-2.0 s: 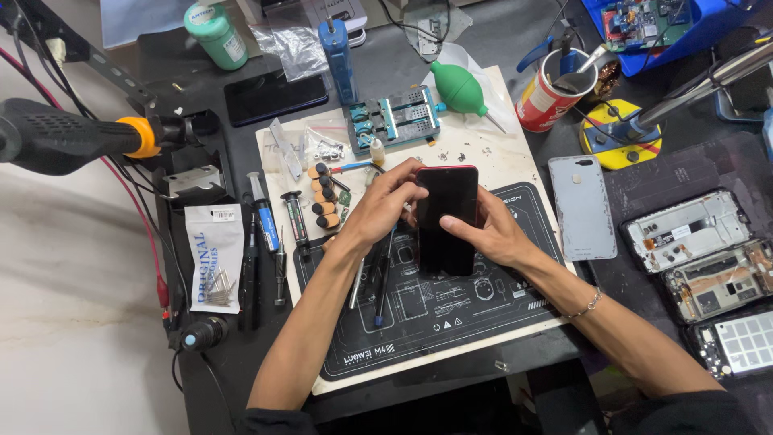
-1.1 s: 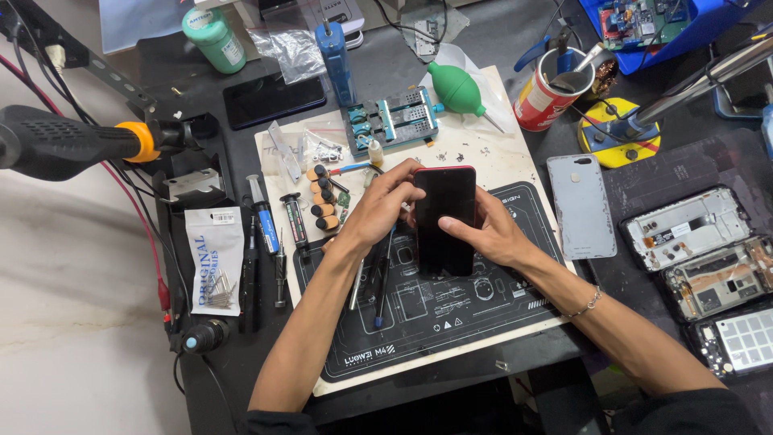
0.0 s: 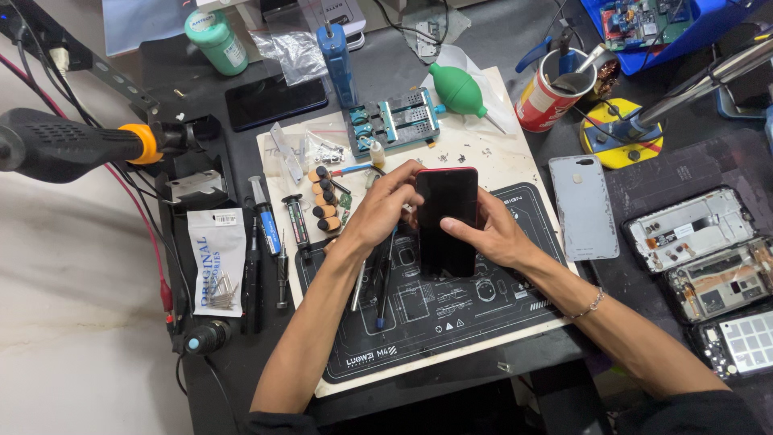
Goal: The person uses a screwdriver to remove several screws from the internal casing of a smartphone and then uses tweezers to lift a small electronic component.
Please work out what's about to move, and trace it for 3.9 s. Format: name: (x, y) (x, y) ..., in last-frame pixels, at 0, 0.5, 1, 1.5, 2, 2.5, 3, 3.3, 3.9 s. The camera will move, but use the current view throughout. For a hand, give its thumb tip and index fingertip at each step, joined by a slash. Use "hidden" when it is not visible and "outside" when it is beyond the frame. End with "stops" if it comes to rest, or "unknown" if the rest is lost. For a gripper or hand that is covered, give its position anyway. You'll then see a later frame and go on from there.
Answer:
left hand: (416, 198)/(434, 183) (419, 183)/(433, 184) (418, 189)/(427, 188) (412, 189)/(426, 167) (413, 194)/(422, 171) (411, 191)/(418, 176) (413, 198)/(422, 174) (411, 193)/(417, 178) (427, 210)/(418, 191)

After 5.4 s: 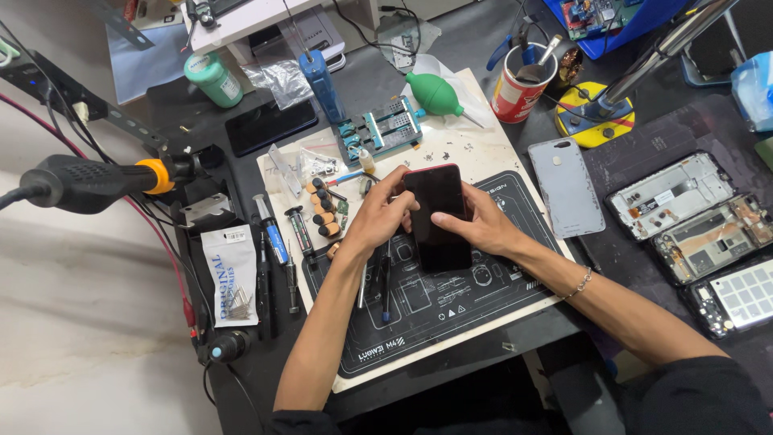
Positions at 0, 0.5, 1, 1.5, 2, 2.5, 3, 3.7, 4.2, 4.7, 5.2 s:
pink-framed smartphone: (438, 219) (441, 218) (440, 216) (444, 198) (442, 191) (428, 194) (432, 203) (441, 230) (442, 232) (444, 224) (445, 225)
left hand: (410, 199)/(421, 171) (414, 180)/(418, 187) (412, 177)/(415, 190) (395, 176)/(397, 163) (449, 204)/(426, 169) (415, 190)/(417, 199) (419, 207)/(404, 151) (425, 212)/(421, 184) (429, 207)/(417, 185) (427, 204)/(420, 177) (428, 210)/(420, 178)
right hand: (436, 220)/(428, 190) (436, 219)/(430, 191) (442, 218)/(435, 186) (470, 179)/(445, 164) (457, 192)/(446, 155) (451, 203)/(446, 145) (459, 201)/(450, 148) (464, 203)/(457, 182) (462, 207)/(455, 188) (462, 202)/(452, 177) (461, 215)/(454, 177)

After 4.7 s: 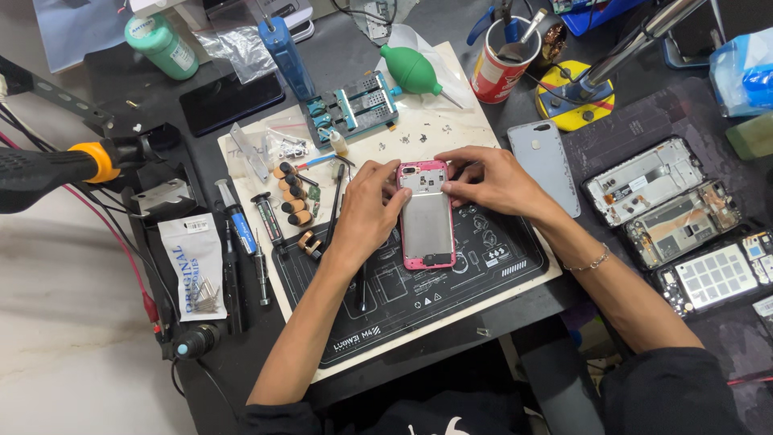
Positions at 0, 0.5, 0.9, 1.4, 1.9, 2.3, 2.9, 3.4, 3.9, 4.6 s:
black precision screwdriver with blue cap: (361, 275) (361, 275) (361, 275) (361, 275) (361, 275) (361, 275) (355, 252) (338, 244) (309, 226) (311, 206)
left hand: (409, 192)/(401, 161) (410, 198)/(401, 163) (402, 193)/(399, 163) (339, 189)/(329, 199) (305, 194)/(307, 207) (314, 206)/(302, 226) (367, 273)/(348, 277) (344, 269)/(338, 274) (312, 262)/(310, 262) (300, 217)/(298, 218)
right hand: (446, 189)/(435, 161) (444, 204)/(438, 162) (444, 204)/(440, 168) (444, 201)/(439, 164) (439, 202)/(429, 169) (430, 200)/(429, 186) (420, 206)/(416, 190) (403, 227)/(400, 210) (361, 279)/(363, 205) (383, 244)/(382, 193)

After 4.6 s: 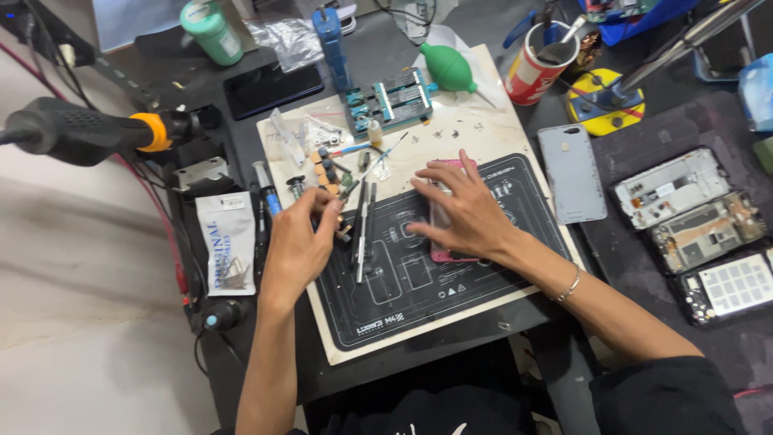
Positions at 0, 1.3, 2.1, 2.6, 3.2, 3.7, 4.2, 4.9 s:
black precision screwdriver with blue cap: (360, 180) (462, 75) (462, 81) (462, 80) (464, 80) (453, 80) (453, 80) (462, 81)
left hand: (337, 199)/(334, 200) (428, 49)/(432, 61) (437, 57)/(438, 70) (434, 55)/(435, 68) (431, 52)/(434, 67) (421, 49)/(425, 65) (422, 50)/(426, 67) (434, 53)/(433, 70)
right hand: (412, 233)/(414, 183) (500, 151)/(497, 126) (498, 153)/(497, 130) (500, 152)/(498, 129) (489, 151)/(493, 140) (495, 150)/(498, 144) (495, 153)/(493, 140) (490, 152)/(490, 143)

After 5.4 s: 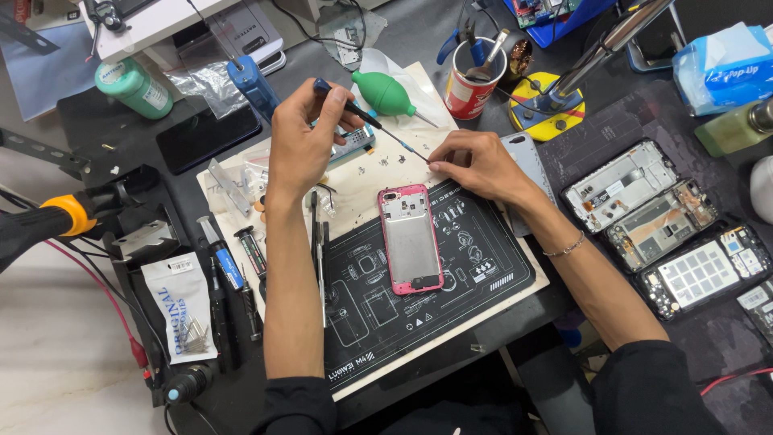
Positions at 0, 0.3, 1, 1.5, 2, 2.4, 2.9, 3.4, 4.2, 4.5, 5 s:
black precision screwdriver with blue cap: (370, 121) (370, 121) (374, 121) (370, 124) (355, 147) (374, 157) (387, 171) (393, 172) stops
left hand: (342, 89)/(348, 102) (341, 89)/(348, 103) (344, 93)/(351, 102) (353, 95)/(348, 110) (356, 119)/(342, 122) (372, 132)/(365, 130) (386, 145)/(373, 146) (397, 148)/(382, 150) stops
right hand: (434, 167)/(434, 162) (434, 167)/(434, 161) (435, 164)/(434, 158) (429, 171)/(427, 166) (421, 216)/(406, 179) (421, 225)/(407, 191) (426, 226)/(409, 187) (425, 229)/(409, 187) (426, 223)/(418, 206) (420, 220)/(419, 210) (420, 219)/(424, 207)

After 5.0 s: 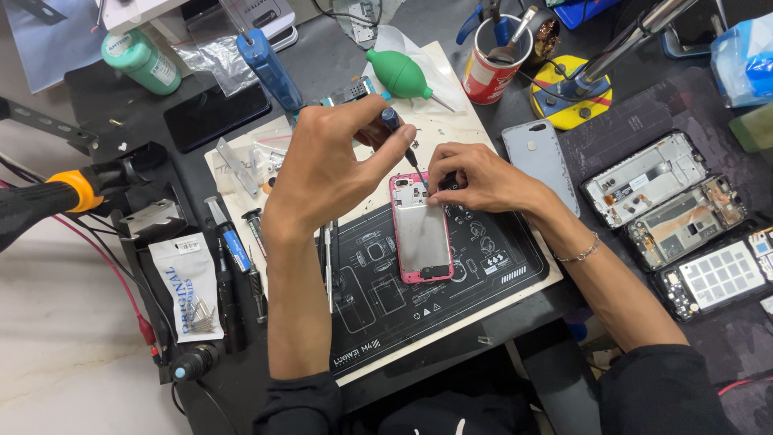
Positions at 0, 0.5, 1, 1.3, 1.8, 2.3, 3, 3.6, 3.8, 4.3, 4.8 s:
left hand: (412, 133)/(391, 129) (413, 139)/(396, 141) (415, 137)/(398, 137) (405, 152)/(396, 150) (425, 165)/(412, 150) (431, 172)/(422, 150) (432, 187)/(441, 128) (430, 192)/(431, 151) (436, 185)/(443, 131) (451, 170)/(442, 152) (439, 171)/(422, 154)
right hand: (430, 206)/(434, 194) (433, 212)/(424, 187) (433, 213)/(425, 187) (434, 213)/(424, 187) (434, 214)/(429, 181) (441, 217)/(424, 170) (436, 220)/(425, 167) (438, 220)/(425, 168) (440, 220)/(425, 169) (439, 215)/(431, 175) (439, 222)/(425, 172)

